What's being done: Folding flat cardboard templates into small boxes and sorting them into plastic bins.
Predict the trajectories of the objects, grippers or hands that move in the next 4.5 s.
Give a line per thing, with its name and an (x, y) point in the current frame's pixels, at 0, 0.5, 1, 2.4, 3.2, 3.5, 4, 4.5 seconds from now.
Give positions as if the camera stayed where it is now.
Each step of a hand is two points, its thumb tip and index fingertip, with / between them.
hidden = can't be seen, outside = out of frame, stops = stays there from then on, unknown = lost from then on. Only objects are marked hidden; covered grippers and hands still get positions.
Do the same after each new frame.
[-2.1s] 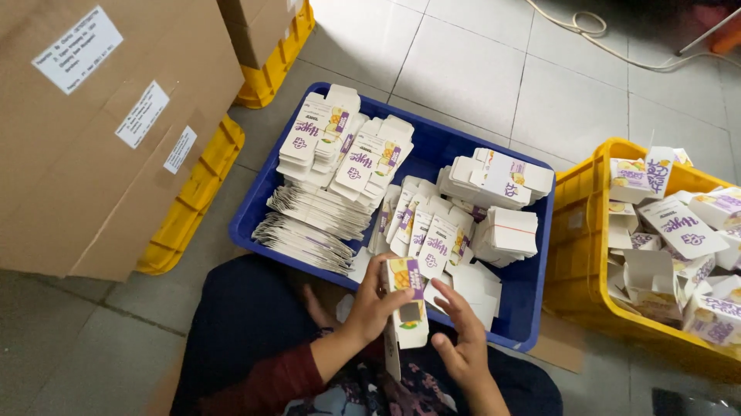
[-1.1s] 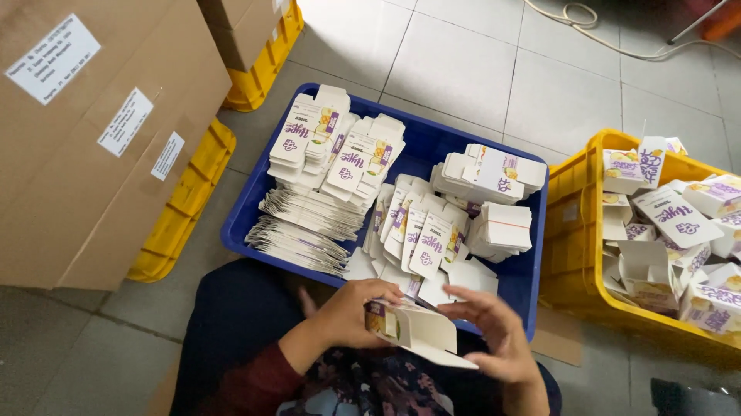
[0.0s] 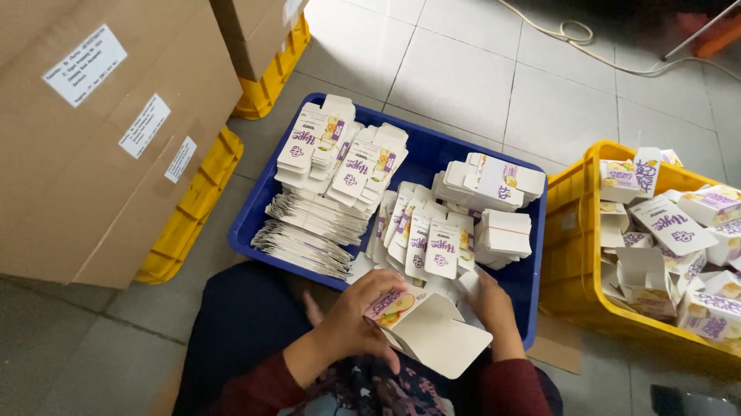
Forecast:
white and purple printed carton: (421, 326) (425, 326) (417, 334) (413, 328) (411, 329) (409, 328) (413, 331) (417, 286)
white cardboard insert: (469, 289) (533, 305) (469, 346) (438, 339) hidden hidden hidden hidden
left hand: (398, 374)/(405, 291) (388, 372)/(407, 291) (387, 369)/(411, 303) (395, 364)/(415, 292) (401, 357)/(414, 303) (400, 353)/(412, 304) (404, 349)/(415, 308) (403, 300)/(402, 271)
right hand: (468, 297)/(480, 273) (522, 325)/(542, 287) (498, 379)/(476, 339) (450, 362)/(437, 331) (438, 353)/(434, 339) (437, 351)/(430, 337) (436, 343)/(435, 335) (411, 361)/(438, 298)

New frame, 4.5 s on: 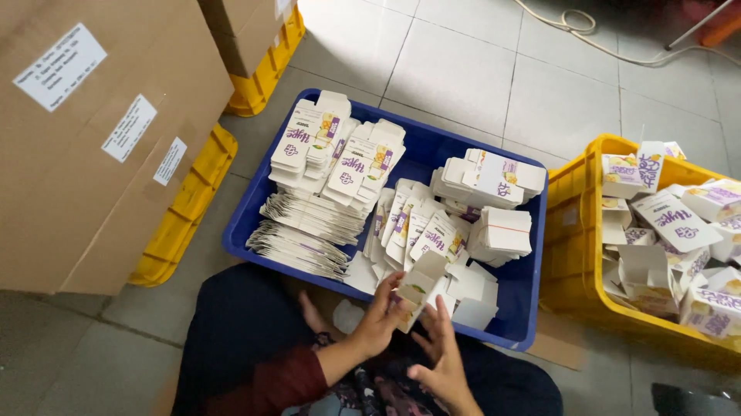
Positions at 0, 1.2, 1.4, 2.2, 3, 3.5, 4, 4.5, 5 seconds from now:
white and purple printed carton: (418, 291) hidden hidden outside stops
white and purple printed carton: (437, 238) (437, 238) (437, 238) (434, 250) (445, 265) (426, 272) (429, 299) (430, 309) (412, 303)
left hand: (404, 303)/(402, 274) (380, 279)/(373, 259) (380, 280)/(373, 260) (379, 279)/(373, 260) (402, 273)/(412, 269) (405, 284)/(409, 279) (434, 332)/(410, 252) (422, 308)/(413, 250) (415, 304)/(391, 250)

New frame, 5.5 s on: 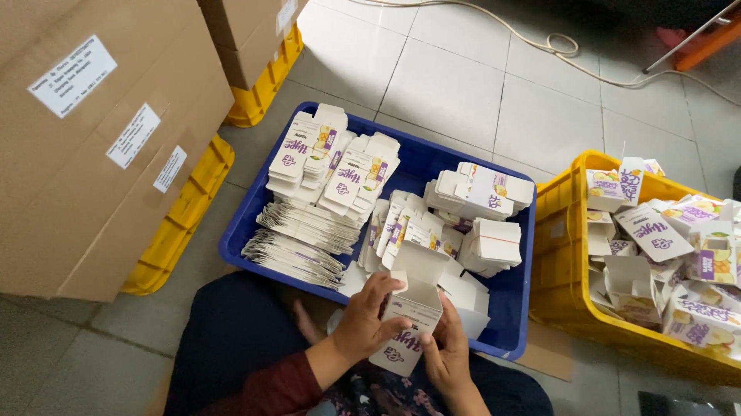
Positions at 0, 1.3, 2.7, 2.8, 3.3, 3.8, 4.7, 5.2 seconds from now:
white and purple printed carton: (408, 317) (400, 340) (402, 350) (404, 353) (405, 353) (404, 351) (400, 337) (369, 286)
left hand: (413, 323)/(401, 283) (403, 339)/(410, 305) (407, 348)/(421, 317) (410, 348)/(423, 315) (414, 351)/(422, 320) (419, 353)/(430, 295) (382, 330)/(409, 293) (387, 310)/(368, 262)
right hand: (423, 334)/(437, 294) (440, 330)/(435, 316) (425, 354)/(428, 334) (424, 353)/(429, 332) (429, 344)/(430, 330) (419, 344)/(419, 319) (404, 359)/(413, 305) (466, 306)/(469, 289)

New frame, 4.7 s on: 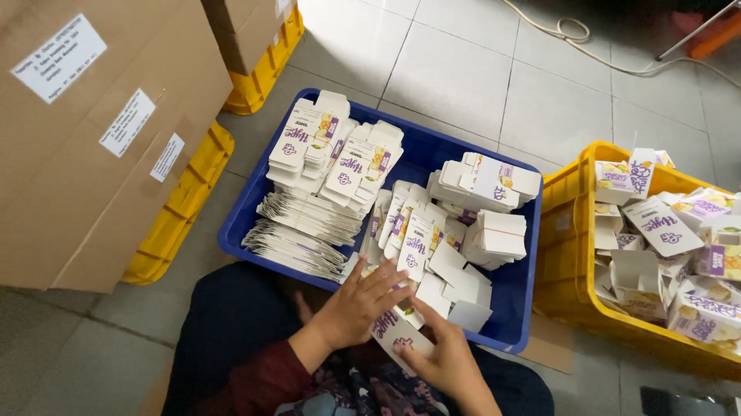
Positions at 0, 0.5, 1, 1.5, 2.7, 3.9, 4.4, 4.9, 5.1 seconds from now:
white and purple printed carton: (399, 329) (367, 277) (368, 278) (372, 282) (379, 294) (402, 325) (389, 343) (384, 332) (382, 332)
white cardboard insert: (469, 289) (465, 285) (467, 289) (463, 290) (465, 297) (447, 354) (436, 353) (429, 342) (425, 341)
left hand: (381, 322)/(408, 285) (386, 302)/(366, 254) (388, 302)/(368, 255) (389, 307)/(370, 259) (389, 314)/(381, 264) (382, 364)/(411, 294) (371, 366)/(410, 322) (380, 348)/(399, 328) (380, 348)/(400, 325)
right hand: (403, 351)/(413, 297) (466, 297)/(470, 280) (451, 316)/(474, 281) (468, 289)/(483, 274) (460, 325)/(480, 284) (449, 372)/(447, 336) (445, 373)/(439, 344) (439, 371)/(422, 341) (435, 373)/(430, 351)

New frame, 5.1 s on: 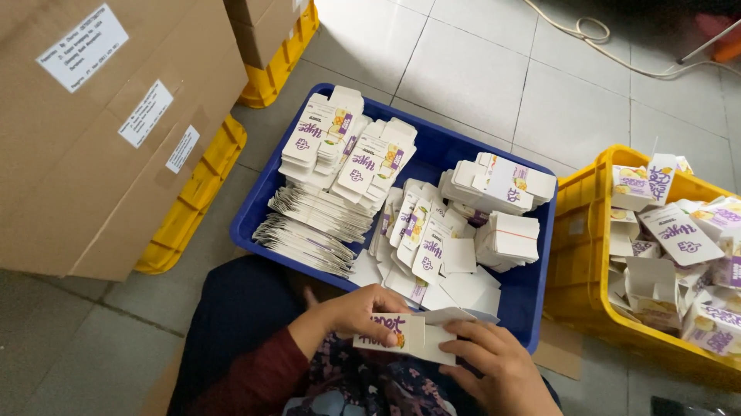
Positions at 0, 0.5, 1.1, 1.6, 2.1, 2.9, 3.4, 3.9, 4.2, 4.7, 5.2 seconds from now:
white and purple printed carton: (394, 332) (399, 325) (400, 335) (404, 339) (402, 346) (408, 339) (422, 320) (434, 328) (434, 329) (434, 327) (435, 323)
left hand: (391, 347)/(411, 325) (398, 336)/(396, 332) (394, 335)/(394, 337) (376, 360)/(388, 343) (384, 368)/(390, 351) (381, 373)/(418, 328) (405, 339)/(428, 287) (423, 324)/(431, 286) (422, 324)/(432, 289) (414, 344)/(433, 295) (408, 348)/(435, 297)
right hand: (446, 376)/(441, 353) (438, 360)/(428, 339) (432, 361)/(425, 347) (442, 352)/(430, 337) (434, 356)/(432, 349) (433, 364)/(420, 346) (426, 345)/(426, 320) (439, 342)/(446, 324) (443, 349)/(448, 328) (441, 349)/(444, 329) (442, 338)/(458, 318)

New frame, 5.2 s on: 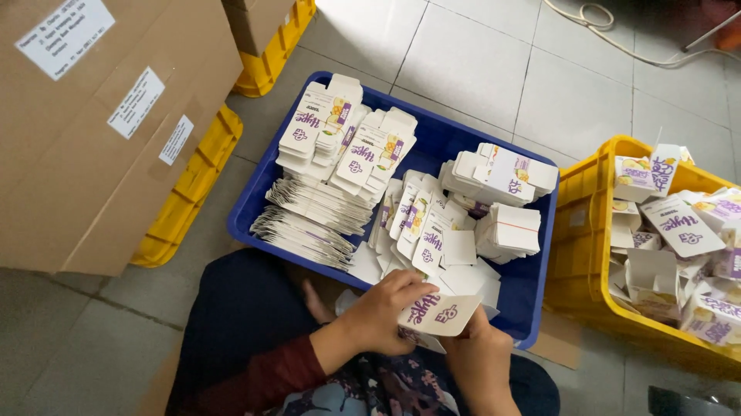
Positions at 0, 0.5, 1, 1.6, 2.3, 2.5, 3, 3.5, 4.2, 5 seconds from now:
white and purple printed carton: (435, 315) (419, 305) (415, 304) (443, 323) (650, 282) (701, 272) (707, 276) stops
white and purple printed carton: (432, 246) (432, 246) (432, 246) (432, 246) (432, 246) (432, 246) (432, 246) (448, 237) (432, 245) (426, 282)
left hand: (408, 341)/(435, 290) (412, 341)/(425, 282) (410, 337)/(416, 288) (407, 306)/(397, 239) (377, 266)/(362, 233) (378, 267)/(362, 235) (377, 267)/(360, 237) (375, 268)/(359, 238) (419, 297)/(397, 231) (414, 292)/(410, 256)
right hand: (442, 330)/(458, 310) (438, 319)/(444, 315) (424, 337)/(424, 299) (447, 351)/(448, 328) (718, 276)/(725, 267) (708, 273)/(723, 263) (484, 255)/(488, 240) (443, 264)/(437, 245) (450, 309)/(460, 291) (442, 297)/(474, 261)

